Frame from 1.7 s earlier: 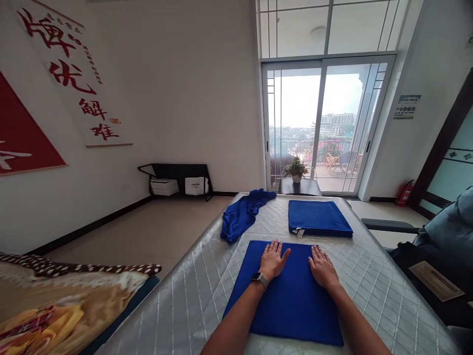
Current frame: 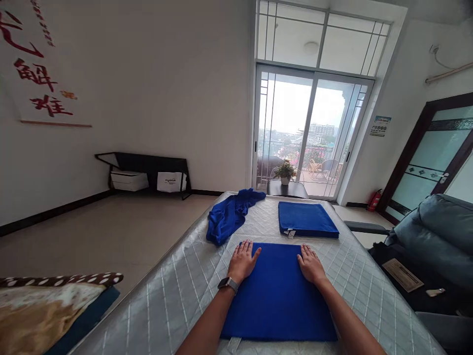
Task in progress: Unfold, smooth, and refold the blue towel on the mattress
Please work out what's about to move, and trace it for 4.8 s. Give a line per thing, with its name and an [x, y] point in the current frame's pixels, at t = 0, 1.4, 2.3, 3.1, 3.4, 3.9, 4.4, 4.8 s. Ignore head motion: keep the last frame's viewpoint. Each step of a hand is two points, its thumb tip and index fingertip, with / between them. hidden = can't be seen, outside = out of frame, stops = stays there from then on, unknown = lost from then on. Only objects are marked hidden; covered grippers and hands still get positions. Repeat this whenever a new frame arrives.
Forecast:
left hand: [260, 251]/[253, 242] [310, 261]/[306, 249] [263, 252]/[258, 242] [261, 252]/[255, 242] [261, 252]/[255, 242] [261, 252]/[255, 242] [308, 272]/[303, 258] [277, 271]/[272, 255]
right hand: [298, 257]/[302, 246] [302, 262]/[301, 248] [298, 256]/[302, 246] [298, 256]/[302, 246] [300, 259]/[303, 248] [300, 273]/[304, 259] [304, 276]/[303, 261] unknown

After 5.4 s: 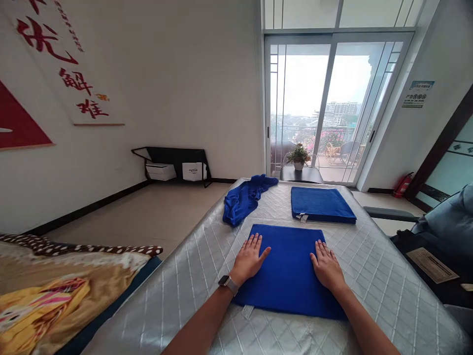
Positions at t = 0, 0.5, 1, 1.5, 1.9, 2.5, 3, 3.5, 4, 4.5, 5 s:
left hand: [269, 250]/[262, 236] [268, 251]/[260, 237] [267, 251]/[261, 237] [270, 250]/[259, 236] [325, 279]/[319, 256] [274, 266]/[267, 248] [266, 263]/[257, 246] [266, 264]/[257, 247] [284, 278]/[280, 254] [316, 303]/[312, 273] [254, 300]/[247, 271]
right hand: [312, 256]/[316, 243] [314, 258]/[317, 244] [313, 267]/[318, 252] [314, 267]/[319, 253] [317, 270]/[317, 254] [314, 268]/[319, 253] [314, 268]/[319, 253] [316, 290]/[321, 271] stops

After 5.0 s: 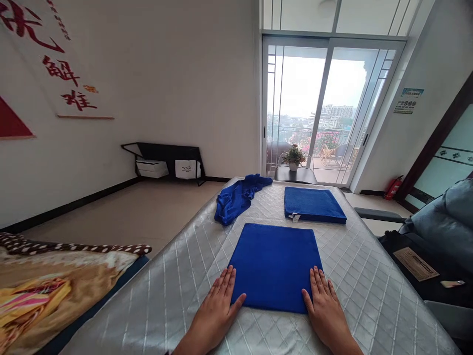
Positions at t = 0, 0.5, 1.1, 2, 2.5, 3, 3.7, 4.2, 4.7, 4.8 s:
left hand: [242, 299]/[237, 270] [242, 298]/[233, 271] [250, 293]/[236, 268] [268, 252]/[260, 236] [260, 249]/[251, 235] [260, 250]/[251, 235] [260, 250]/[252, 235] [260, 242]/[251, 230] [309, 243]/[304, 233] [303, 242]/[298, 232]
right hand: [303, 291]/[310, 272] [305, 293]/[311, 273] [302, 262]/[308, 249] [302, 262]/[307, 249] [302, 262]/[308, 249] [301, 245]/[306, 235] [301, 238]/[306, 229] stops

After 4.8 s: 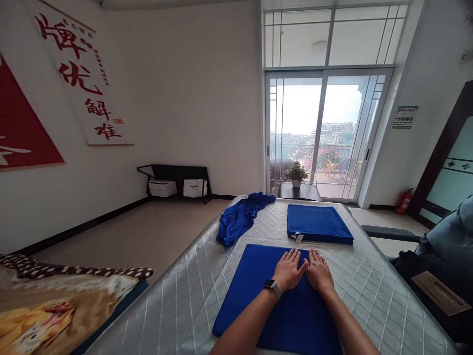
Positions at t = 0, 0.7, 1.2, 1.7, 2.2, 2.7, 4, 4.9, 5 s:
left hand: [306, 265]/[302, 253] [264, 254]/[258, 245] [263, 254]/[257, 245] [264, 254]/[257, 245] [266, 253]/[257, 244] [313, 273]/[308, 259] [264, 256]/[256, 246] [317, 267]/[315, 255] [314, 266]/[311, 254]
right hand: [306, 262]/[310, 251] [305, 261]/[310, 250] [305, 260]/[310, 250] [306, 263]/[310, 251] [304, 272]/[310, 259] [308, 276]/[309, 260] [305, 261]/[311, 250] [309, 268]/[309, 253] [309, 267]/[310, 252]

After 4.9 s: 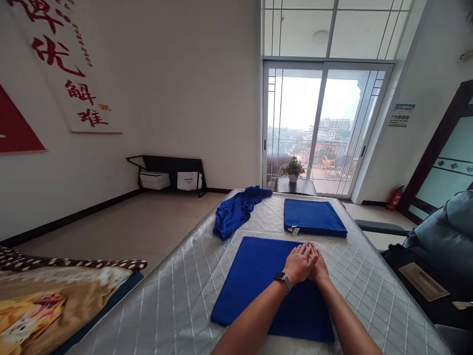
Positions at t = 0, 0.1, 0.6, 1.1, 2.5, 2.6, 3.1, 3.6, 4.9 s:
left hand: [313, 259]/[311, 248] [309, 258]/[307, 246] [275, 248]/[272, 240] [261, 246]/[256, 237] [276, 249]/[272, 238] [294, 261]/[292, 249] [290, 266]/[284, 251] [256, 262]/[249, 248] [256, 262]/[249, 246]
right hand: [305, 260]/[305, 246] [305, 259]/[306, 245] [301, 254]/[307, 243] [301, 254]/[307, 243] [300, 270]/[306, 256] [302, 271]/[306, 257] [300, 270]/[306, 257] [300, 270]/[306, 257] [301, 286]/[307, 270]

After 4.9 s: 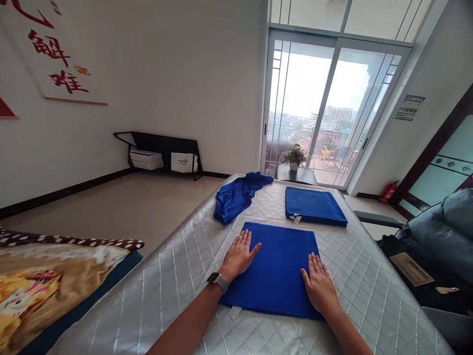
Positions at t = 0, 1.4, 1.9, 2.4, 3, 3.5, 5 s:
right hand: [303, 271]/[309, 256] [303, 272]/[309, 256] [307, 288]/[312, 269] unknown

